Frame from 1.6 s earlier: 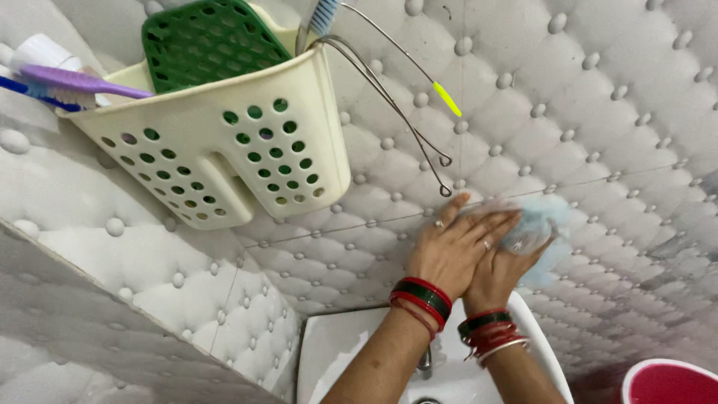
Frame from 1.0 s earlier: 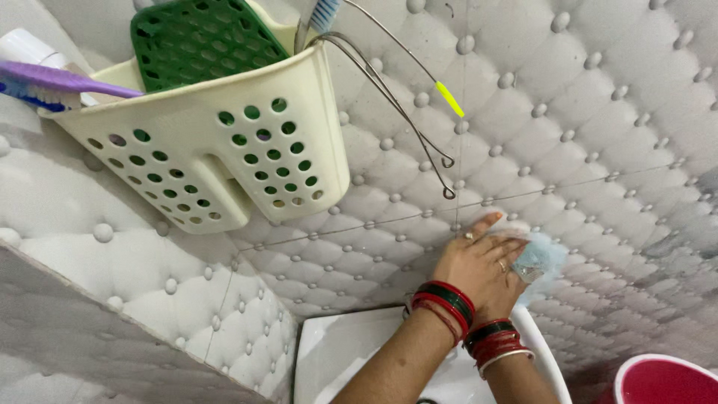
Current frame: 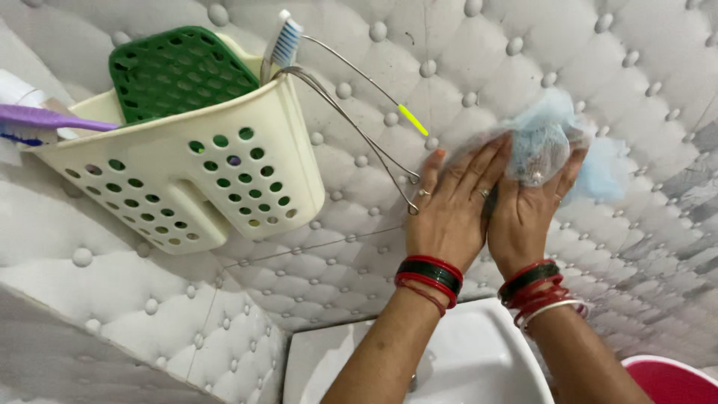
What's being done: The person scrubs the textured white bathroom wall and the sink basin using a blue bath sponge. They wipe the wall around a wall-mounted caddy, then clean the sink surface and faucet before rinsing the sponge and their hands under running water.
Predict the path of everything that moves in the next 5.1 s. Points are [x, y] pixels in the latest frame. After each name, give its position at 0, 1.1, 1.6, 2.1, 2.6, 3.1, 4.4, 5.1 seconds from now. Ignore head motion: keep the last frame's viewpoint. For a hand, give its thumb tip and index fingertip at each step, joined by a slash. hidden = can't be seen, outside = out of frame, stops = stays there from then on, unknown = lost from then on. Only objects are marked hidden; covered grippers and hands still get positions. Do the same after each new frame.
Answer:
blue mesh bath sponge: [550, 146] [455, 189] [568, 199] [498, 160] [462, 187] [395, 211] [393, 155] [397, 161]
left hand: [485, 198]/[504, 148] [441, 243]/[404, 206] [497, 235]/[515, 191] [438, 239]/[417, 195] [423, 268]/[391, 219] [408, 273]/[370, 237] [386, 238]/[359, 201] [401, 246]/[367, 209]
right hand: [516, 178]/[535, 143] [421, 220]/[409, 178] [528, 203]/[542, 183] [431, 186]/[455, 138] [425, 229]/[420, 192] [394, 249]/[366, 212] [380, 201]/[358, 171] [371, 210]/[346, 164]

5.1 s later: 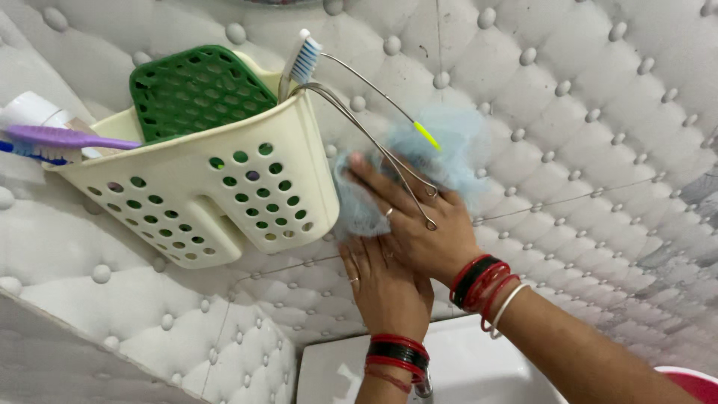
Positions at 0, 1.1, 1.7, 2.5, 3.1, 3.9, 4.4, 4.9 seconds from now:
blue mesh bath sponge: [411, 174] [452, 128] [524, 132] [417, 199] [446, 200] [371, 251] [340, 262] [312, 270]
left hand: [415, 258]/[379, 222] [424, 228]/[398, 190] [468, 216]/[453, 171] [435, 263]/[385, 230] [431, 263]/[392, 227] [358, 329]/[343, 303] [335, 351]/[312, 316] [354, 374]/[331, 333]
right hand: [385, 223]/[360, 178] [412, 188]/[399, 145] [473, 174]/[476, 136] [402, 241]/[378, 204] [410, 239]/[407, 190] [383, 286]/[353, 261] [351, 296]/[327, 284] [318, 304]/[285, 264]

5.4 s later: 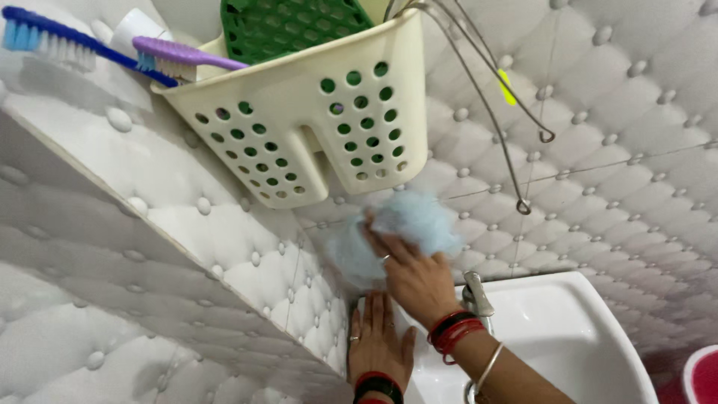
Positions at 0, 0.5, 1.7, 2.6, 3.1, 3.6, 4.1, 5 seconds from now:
blue mesh bath sponge: [393, 236] [408, 226] [360, 216] [397, 291] [390, 292] [410, 292] [418, 296] [386, 294]
left hand: [413, 330]/[382, 296] [409, 320]/[383, 288] [403, 322]/[378, 287] [382, 334]/[367, 307] [366, 317]/[358, 294] [373, 322]/[359, 298] [369, 322]/[356, 295] [372, 325]/[346, 300]
right hand: [392, 271]/[375, 241] [386, 257]/[371, 217] [358, 257]/[336, 234] [385, 313]/[405, 320] [384, 330]/[383, 310] [398, 323]/[401, 306] [402, 329]/[408, 306] [384, 316]/[375, 292]

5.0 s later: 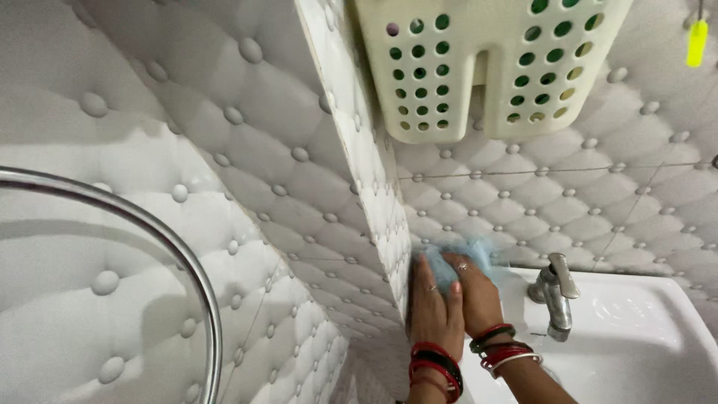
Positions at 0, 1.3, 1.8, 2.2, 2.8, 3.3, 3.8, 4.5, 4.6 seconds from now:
blue mesh bath sponge: [460, 263] [434, 257] [436, 251] [421, 248] [421, 238] [416, 250] [419, 248] [428, 251] [426, 251]
left hand: [455, 284]/[425, 257] [456, 293]/[451, 255] [432, 297]/[427, 255] [393, 288]/[412, 248] [402, 241]/[412, 233] [398, 245]/[419, 252] [400, 249]/[414, 246] [402, 292]/[414, 247] [402, 296]/[413, 251]
right hand: [456, 282]/[448, 258] [450, 264]/[444, 260] [438, 273]/[431, 259] [436, 279]/[433, 253] [434, 277]/[417, 258] [422, 286]/[409, 265] [428, 291]/[415, 262] [421, 289]/[412, 256] [419, 291]/[409, 255]

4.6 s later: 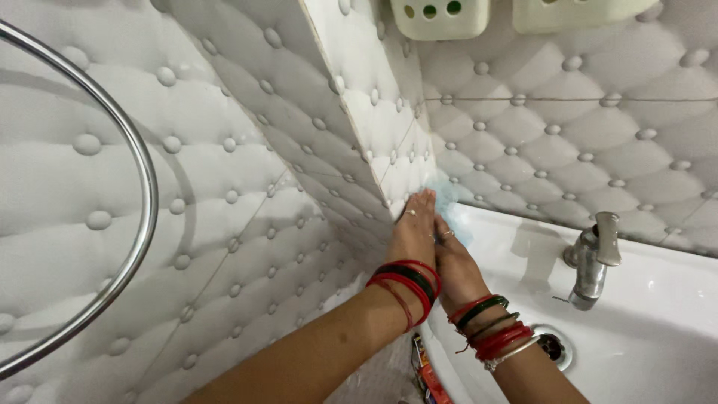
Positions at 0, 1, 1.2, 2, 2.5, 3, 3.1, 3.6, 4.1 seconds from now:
blue mesh bath sponge: [449, 205] [454, 189] [457, 214] [455, 187] [453, 197] [450, 209] [454, 190] [455, 198] [457, 195]
left hand: [414, 250]/[434, 204] [422, 226]/[438, 179] [413, 250]/[443, 200] [431, 222]/[436, 176] [422, 232]/[437, 181] [419, 249]/[433, 196] [423, 233]/[431, 178] [414, 242]/[433, 184] [436, 231]/[439, 188]
right hand: [431, 246]/[429, 208] [437, 235]/[440, 198] [436, 240]/[441, 209] [440, 216]/[432, 183] [438, 217]/[430, 189] [437, 226]/[432, 202] [436, 214]/[431, 188] [437, 215]/[433, 194] [439, 224]/[443, 190]

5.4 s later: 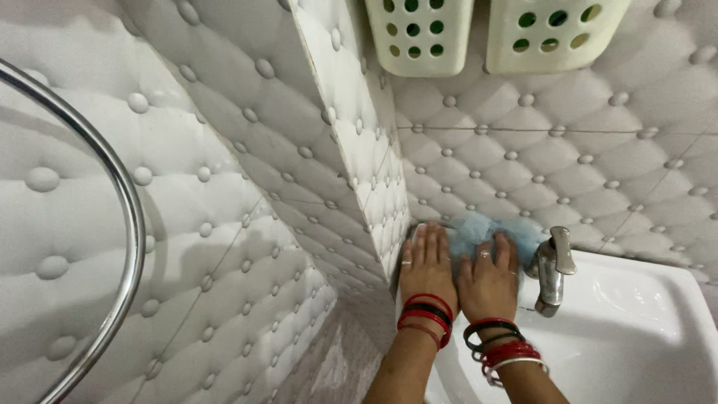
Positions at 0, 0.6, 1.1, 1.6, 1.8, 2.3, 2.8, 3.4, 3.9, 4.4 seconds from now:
blue mesh bath sponge: [491, 239] [476, 236] [507, 255] [638, 262] [612, 254] [613, 246] [559, 231] [597, 242] [642, 246] [668, 240]
left hand: [454, 271]/[443, 227] [455, 276]/[436, 234] [495, 331]/[486, 280] [492, 279]/[484, 255] [478, 257]/[459, 225] [477, 256]/[460, 228] [475, 254]/[460, 229] [471, 254]/[456, 226] [473, 258]/[463, 208] [472, 259]/[460, 208]
right hand: [468, 259]/[478, 243] [461, 265]/[467, 243] [509, 323]/[503, 279] [598, 287]/[622, 272] [566, 287]/[582, 266] [585, 267]/[590, 246] [562, 262]/[548, 234] [588, 266]/[590, 241] [615, 278]/[614, 232] [602, 256]/[619, 229]

